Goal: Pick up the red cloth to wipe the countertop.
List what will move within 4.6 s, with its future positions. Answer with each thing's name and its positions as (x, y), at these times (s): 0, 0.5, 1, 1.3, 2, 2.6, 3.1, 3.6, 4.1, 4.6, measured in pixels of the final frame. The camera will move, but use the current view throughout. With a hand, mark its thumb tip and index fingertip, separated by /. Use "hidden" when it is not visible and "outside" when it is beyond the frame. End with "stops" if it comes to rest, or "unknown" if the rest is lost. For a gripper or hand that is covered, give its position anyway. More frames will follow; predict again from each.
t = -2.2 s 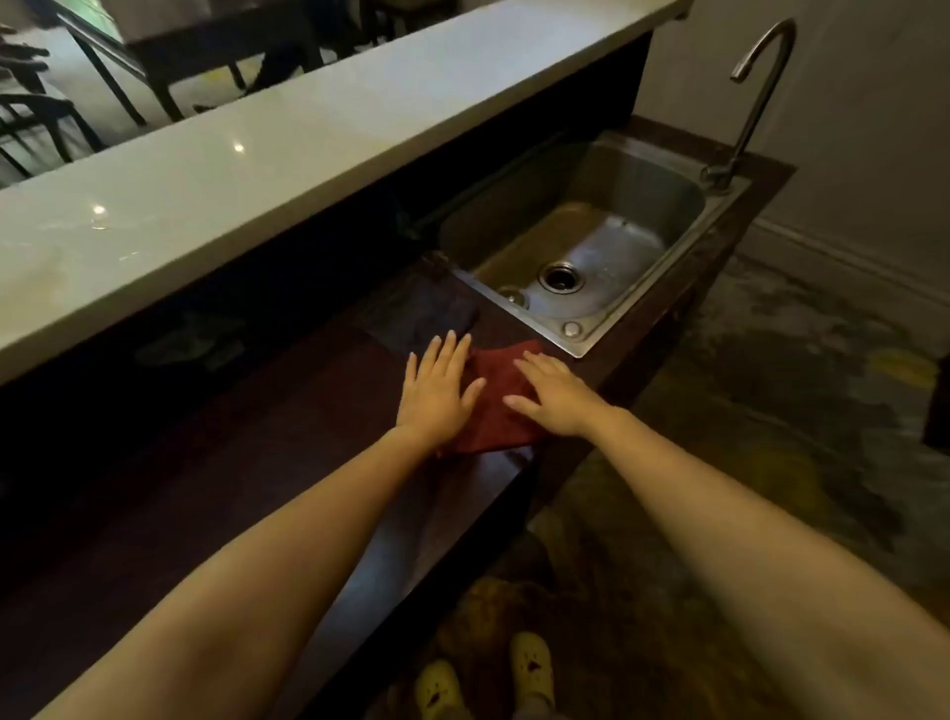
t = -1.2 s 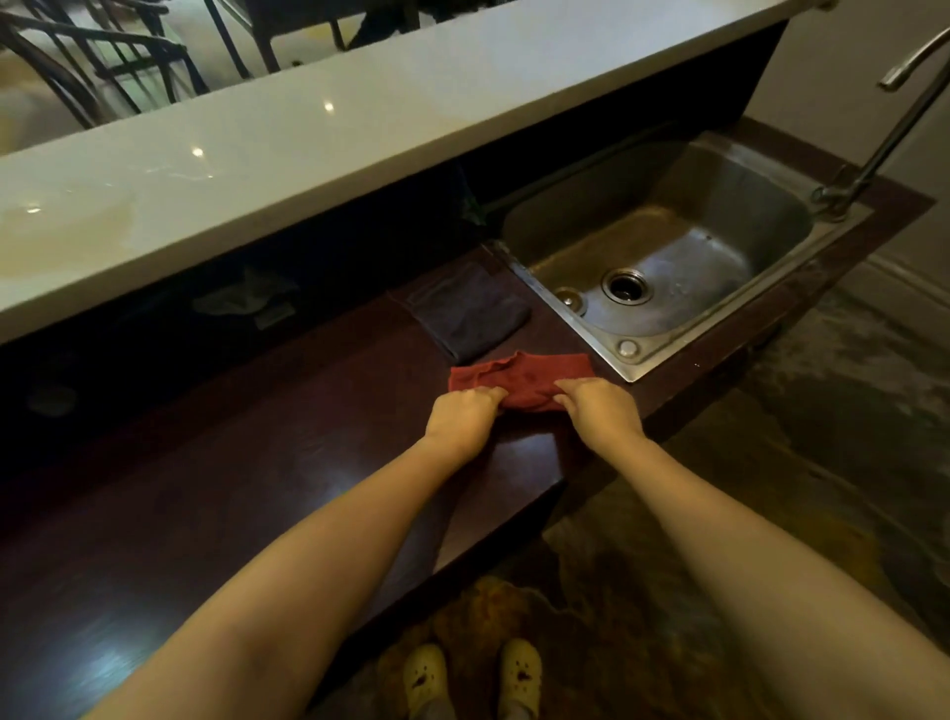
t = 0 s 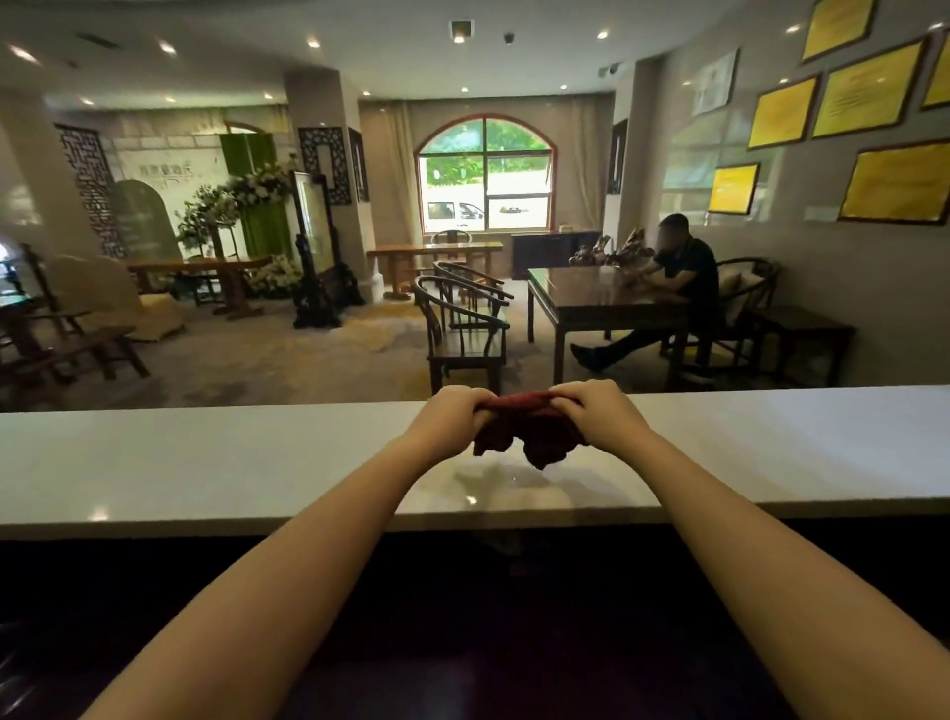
red cloth: (527, 423) (487, 451) (489, 460) (482, 463) (426, 456) (416, 437) (409, 438) (517, 449) (439, 467) (439, 476)
left hand: (493, 410)/(502, 412) (472, 474)/(478, 455) (457, 473)/(460, 444) (336, 460)/(332, 437) (332, 460)/(332, 441) (332, 460)/(333, 440) (329, 460)/(332, 441) (330, 460)/(332, 441) (330, 459)/(333, 442) (416, 470)/(418, 434)
right hand: (553, 396)/(541, 394) (518, 464)/(509, 463) (463, 466)/(459, 442) (441, 484)/(433, 455) (371, 472)/(385, 440) (365, 435)/(383, 416) (366, 447)/(366, 431) (475, 450)/(476, 432) (393, 475)/(393, 454) (439, 526)/(443, 460)

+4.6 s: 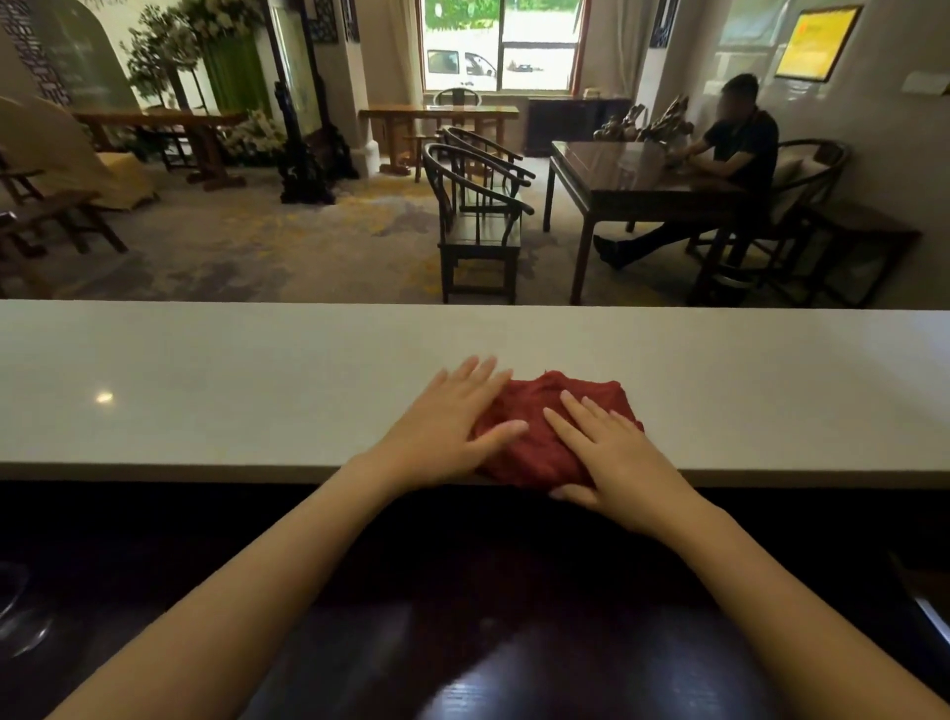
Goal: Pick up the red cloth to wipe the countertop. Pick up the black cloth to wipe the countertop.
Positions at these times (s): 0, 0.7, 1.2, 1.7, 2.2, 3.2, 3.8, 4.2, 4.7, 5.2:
red cloth: (552, 428) (752, 552) outside outside outside outside outside hidden hidden hidden
black cloth: hidden (878, 655) (878, 655) (878, 655) (878, 655) (841, 622) (902, 617) (759, 558) (639, 333) (624, 414)
left hand: (523, 420)/(507, 362) (726, 554)/(708, 513) outside outside outside (838, 649)/(811, 612) (876, 604)/(859, 580) (733, 542)/(713, 524) (616, 303)/(610, 301) (616, 412)/(604, 418)
right hand: (543, 487)/(542, 398) (758, 561)/(715, 505) outside outside outside (871, 653)/(850, 619) (918, 613)/(883, 583) (778, 538)/(740, 523) (659, 304)/(637, 293) (654, 418)/(656, 455)

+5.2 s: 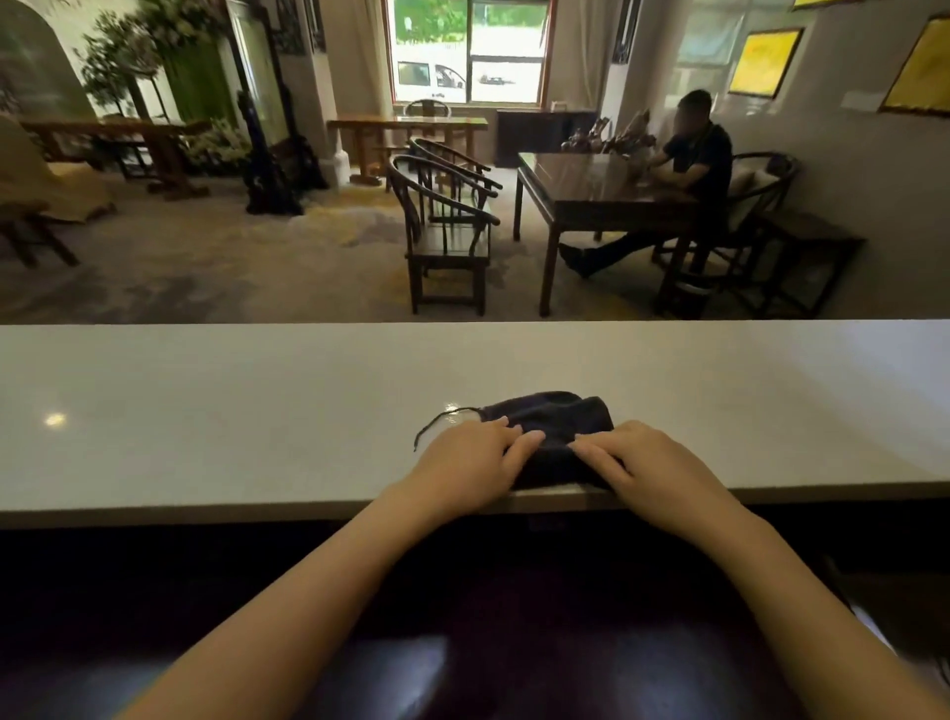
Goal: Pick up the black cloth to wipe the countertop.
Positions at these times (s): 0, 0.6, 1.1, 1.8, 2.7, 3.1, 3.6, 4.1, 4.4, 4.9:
black cloth: (546, 436) (541, 435) (496, 442) (496, 392) (334, 346) (378, 391) (506, 427) (655, 428) (651, 423) (591, 362)
left hand: (538, 435)/(532, 439) (483, 419)/(479, 375) (307, 423)/(287, 387) (304, 425)/(285, 385) (307, 425)/(285, 384) (303, 422)/(278, 387) (434, 437)/(401, 402) (565, 435)/(528, 398) stops
right hand: (575, 440)/(580, 478) (533, 415)/(539, 381) (444, 452)/(440, 405) (446, 382)/(462, 353) (274, 351)/(299, 323) (323, 394)/(338, 359) (457, 440)/(451, 394) (613, 436)/(598, 392) (609, 422)/(597, 383) (549, 361)/(552, 336)

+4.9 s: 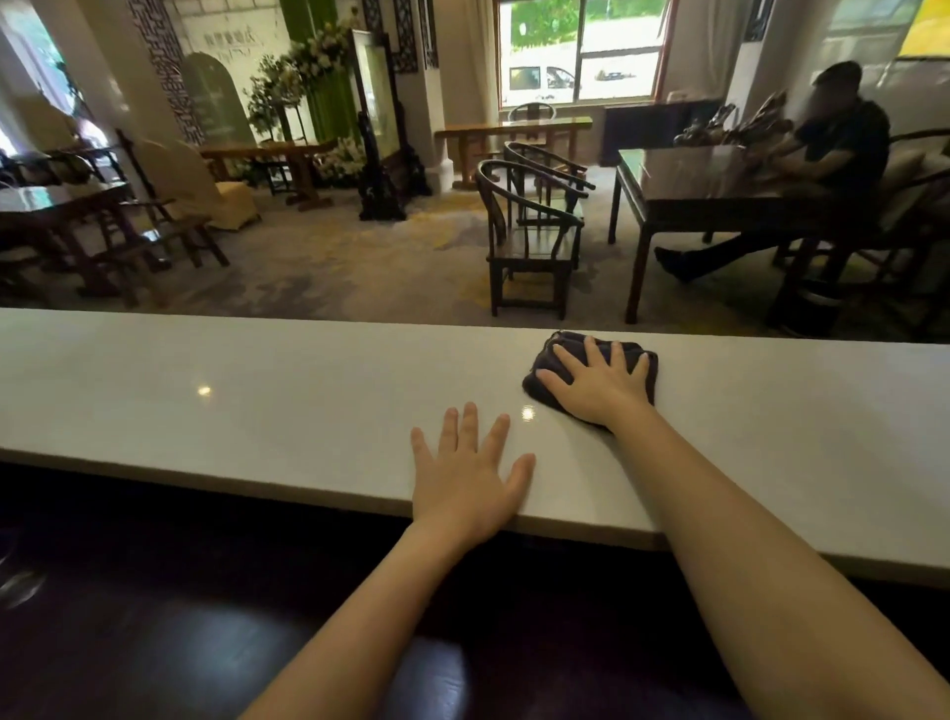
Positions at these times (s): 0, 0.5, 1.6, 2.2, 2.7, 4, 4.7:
black cloth: (592, 376) (658, 471) (640, 436) (465, 407) (551, 455) (458, 475) outside
left hand: (528, 453)/(503, 405) (550, 476)/(500, 406) (550, 475)/(498, 404) (363, 420)/(342, 387) (361, 424)/(344, 387) (444, 526)/(450, 446) outside/(842, 716)
right hand: (539, 371)/(555, 345) (597, 474)/(595, 424) (586, 431)/(591, 391) (411, 413)/(424, 376) (503, 453)/(510, 407) (488, 513)/(465, 454) outside

